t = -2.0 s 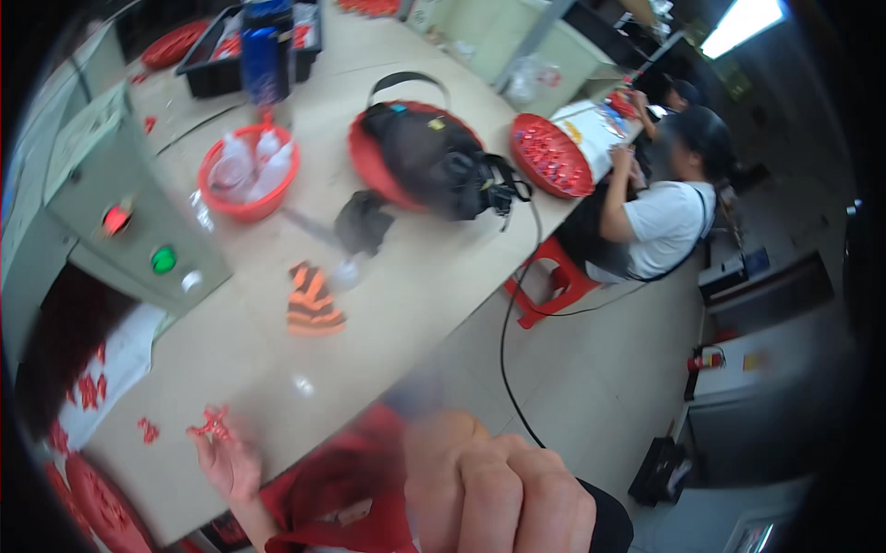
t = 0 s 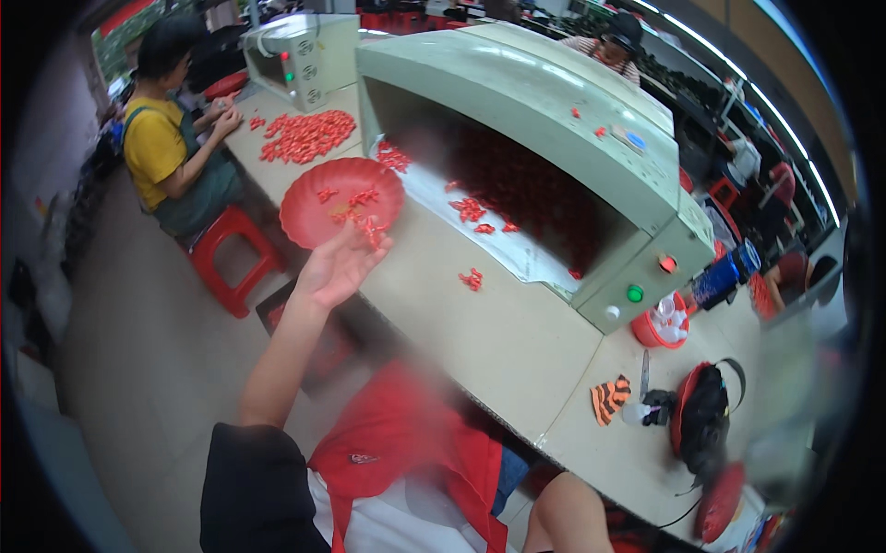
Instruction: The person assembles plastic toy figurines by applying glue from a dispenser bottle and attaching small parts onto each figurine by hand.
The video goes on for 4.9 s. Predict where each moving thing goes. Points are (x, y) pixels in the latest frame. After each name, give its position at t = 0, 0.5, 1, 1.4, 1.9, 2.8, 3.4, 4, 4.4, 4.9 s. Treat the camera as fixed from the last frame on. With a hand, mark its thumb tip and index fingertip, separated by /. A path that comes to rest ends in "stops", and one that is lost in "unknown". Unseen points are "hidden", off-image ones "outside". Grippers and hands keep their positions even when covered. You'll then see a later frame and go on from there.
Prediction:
white glue bottle with purple needle tip: (635, 413) (635, 413) (635, 413) (635, 413) (648, 403) (645, 422) (652, 399) (613, 369) (608, 367) (604, 367)
red plastic toy figurine: (371, 229) (354, 199) hidden hidden hidden hidden hidden hidden hidden hidden
red plastic figurine body: (509, 228) (509, 228) (509, 228) (509, 228) (520, 269) (538, 364) (517, 351) (552, 357) (561, 371) (559, 363)
left hand: (341, 223)/(364, 221) (352, 206)/(347, 188) (469, 270)/(471, 252) (474, 286)/(478, 274) (504, 228)/(503, 216) (513, 359)/(527, 351) (505, 333)/(516, 330) (534, 346)/(542, 327) (544, 358)/(556, 346) (549, 373)/(560, 359)

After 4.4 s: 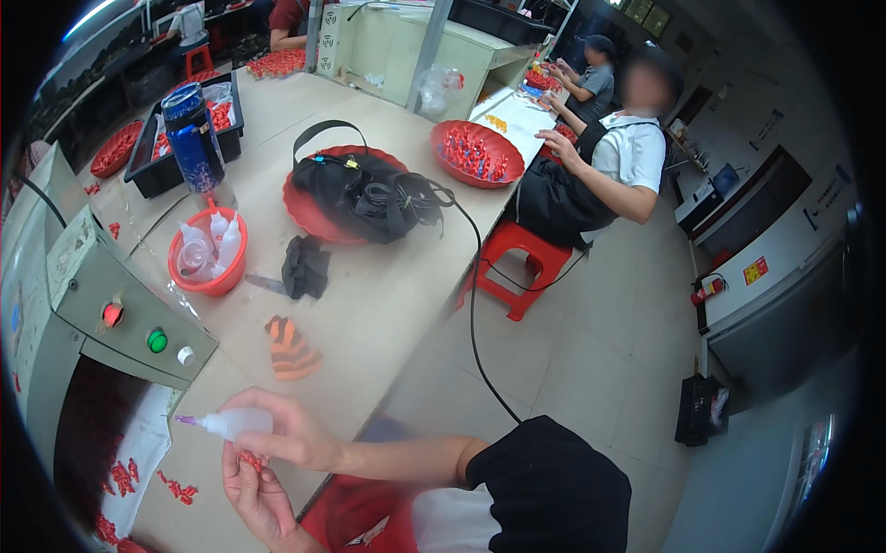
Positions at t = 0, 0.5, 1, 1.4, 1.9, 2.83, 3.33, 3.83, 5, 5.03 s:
white glue bottle with purple needle tip: (237, 422) (237, 430) (231, 462) (247, 445) (264, 495) (261, 494) (264, 495) (257, 495) (170, 510) (179, 521)
red plastic figurine body: (251, 460) (239, 467) (227, 474) (217, 479) (227, 471) (223, 474) (223, 473) (221, 474) (200, 539) (201, 536)
left hand: (241, 462)/(230, 431) (255, 465)/(242, 437) (251, 479)/(238, 456) (234, 481)/(213, 457) (242, 468)/(226, 443) (243, 470)/(226, 444) (243, 472)/(231, 444) (241, 471)/(229, 445) (221, 531)/(206, 512) (221, 528)/(207, 508)
right hand: (244, 439)/(224, 413) (244, 448)/(225, 420) (241, 477)/(218, 447) (275, 458)/(256, 419) (304, 476)/(281, 456) (301, 474)/(274, 461) (302, 478)/(274, 464) (299, 476)/(270, 462) (195, 484)/(192, 483) (210, 498)/(206, 498)

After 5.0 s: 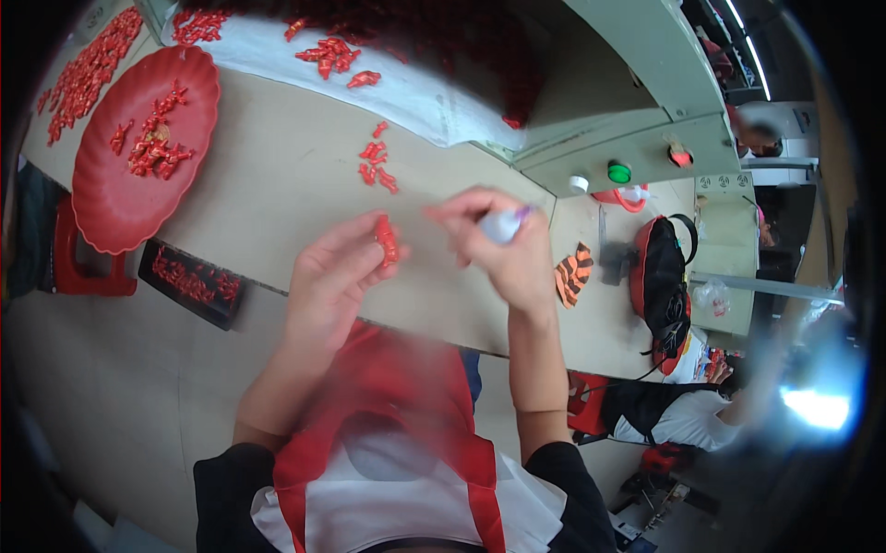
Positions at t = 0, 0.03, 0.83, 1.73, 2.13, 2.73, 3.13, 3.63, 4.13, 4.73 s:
white glue bottle with purple needle tip: (501, 225) (499, 249) (494, 342) (536, 334) (540, 292) (537, 285) (550, 289) (565, 305) (567, 301) (552, 311)
red plastic figurine body: (386, 241) (394, 243) (457, 275) (464, 300) (448, 289) (446, 285) (453, 291) (455, 303) (466, 298) (473, 285)
small red plastic figurine limb: (433, 213) (425, 234) hidden (492, 308) (474, 292) (472, 288) (481, 292) (488, 305) (494, 299) (489, 276)
left hand: (370, 249)/(382, 216) (378, 250)/(389, 218) (448, 290)/(458, 261) (450, 288)/(463, 273) (432, 276)/(459, 274) (433, 270)/(457, 273) (439, 275)/(468, 279) (441, 285)/(479, 290) (442, 280)/(491, 285) (465, 282)/(485, 268)
right hand: (454, 213)/(446, 205) (450, 241)/(442, 233) (481, 316)/(489, 304) (504, 318)/(511, 311) (504, 301)/(496, 295) (504, 296)/(493, 285) (514, 299)/(506, 289) (529, 315)/(520, 308) (524, 308)/(524, 302) (525, 314)/(544, 281)

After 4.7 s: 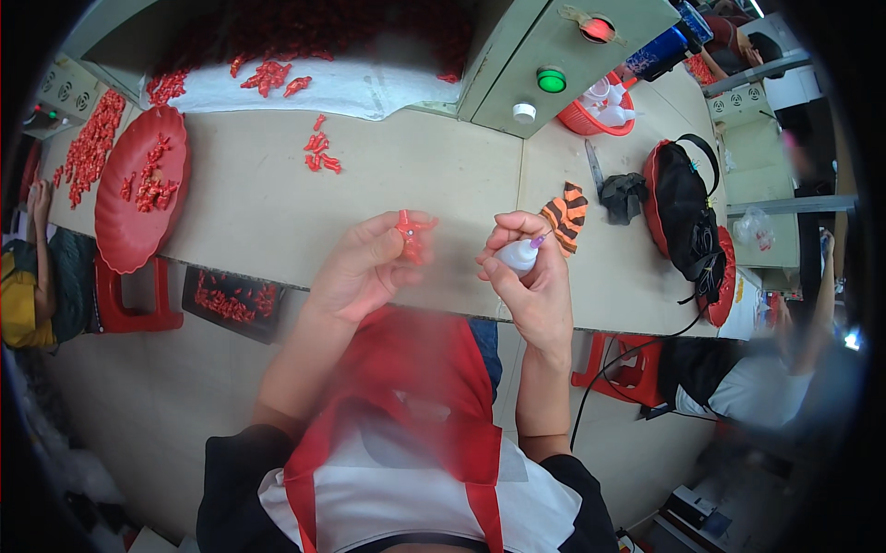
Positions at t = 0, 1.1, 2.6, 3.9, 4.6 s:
white glue bottle with purple needle tip: (518, 254) (491, 308) (490, 306) (360, 273) (392, 174)
red plastic figurine body: (410, 238) (416, 220) (416, 222) (308, 226) (298, 223)
left hand: (394, 234)/(425, 220) (420, 241)/(418, 209) (420, 245)/(417, 212) (312, 244)/(308, 216) (302, 244)/(294, 215)
right hand: (487, 262)/(499, 222) (472, 301)/(489, 268) (474, 299)/(485, 268) (345, 275)/(343, 240) (360, 186)/(363, 172)

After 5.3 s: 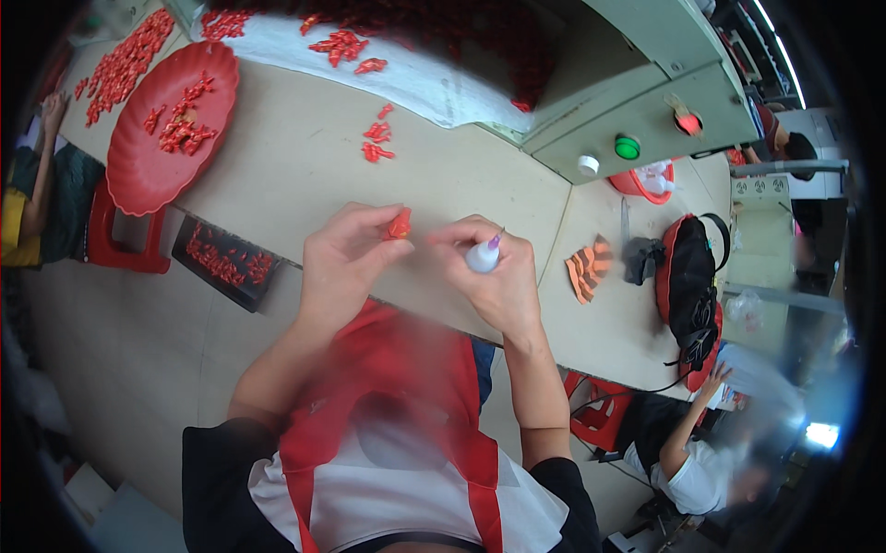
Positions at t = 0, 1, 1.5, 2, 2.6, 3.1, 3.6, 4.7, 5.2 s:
white glue bottle with purple needle tip: (483, 256) (517, 298) (518, 282) (544, 273) (492, 254) (523, 246) (497, 275) (507, 279) (516, 268)
red plastic figurine body: (399, 224) (447, 261) (452, 258) (427, 214) (410, 213) (405, 215) (416, 234) (429, 248) (431, 257)
small red plastic figurine limb: (433, 238) (455, 256) (466, 266) (472, 255) (479, 240) (484, 227) (443, 252) (450, 254) (451, 267)
left hand: (401, 244)/(401, 212) (450, 270)/(465, 243) (455, 273)/(462, 246) (424, 228)/(429, 199) (395, 224)/(409, 201) (392, 229)/(406, 206) (416, 252)/(419, 215) (432, 261)/(436, 229) (445, 279)/(442, 237)
right hand: (447, 247)/(441, 233) (482, 278)/(486, 270) (469, 270)/(481, 262) (521, 254)/(527, 251) (487, 252)/(484, 241) (493, 236)/(486, 235) (457, 266)/(458, 253) (465, 263)/(468, 253) (462, 275)/(469, 265)

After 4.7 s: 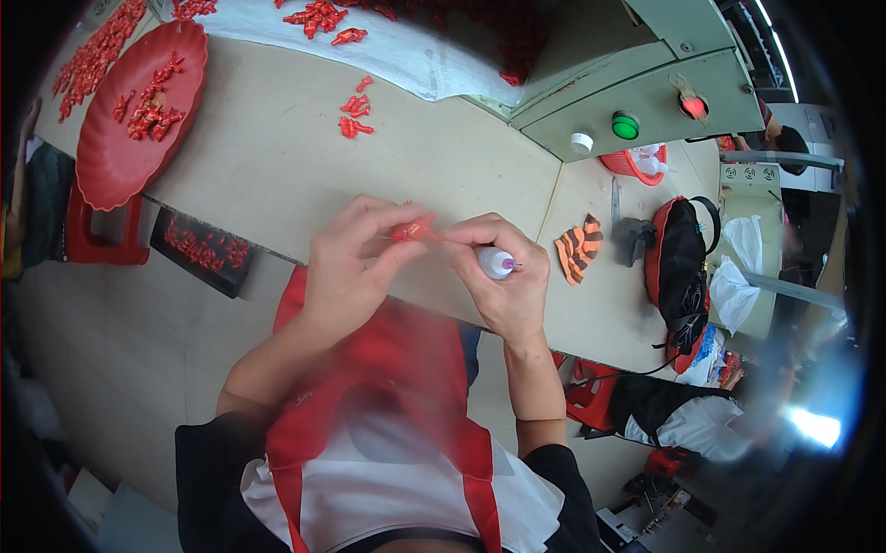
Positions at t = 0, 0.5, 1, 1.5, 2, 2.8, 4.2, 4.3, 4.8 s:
white glue bottle with purple needle tip: (496, 263) (505, 251) (495, 248) (497, 267) (567, 292) (502, 313) (590, 279) (590, 280) (560, 298)
red plastic figurine body: (411, 229) (413, 239) (418, 248) (408, 246) (440, 267) hidden hidden (450, 253) (457, 261)
orange and brown striped cloth: (579, 249) (579, 249) (579, 249) (579, 249) (482, 266) (479, 334) (530, 239) stops
small red plastic figurine limb: (435, 236) (435, 251) hidden hidden hidden hidden hidden (436, 241) (477, 280)
left hand: (415, 243)/(419, 209) (429, 264)/(425, 218) (427, 273)/(434, 227) (410, 271)/(424, 229) (441, 292)/(457, 253) (456, 299)/(481, 295) unknown
right hand: (450, 246)/(454, 235) (448, 259)/(455, 247) (445, 274)/(452, 259) (458, 273)/(468, 264) (526, 278)/(525, 268) (484, 319)/(469, 292) (573, 260)/(580, 247) (572, 261)/(578, 248) (532, 281)/(533, 269)

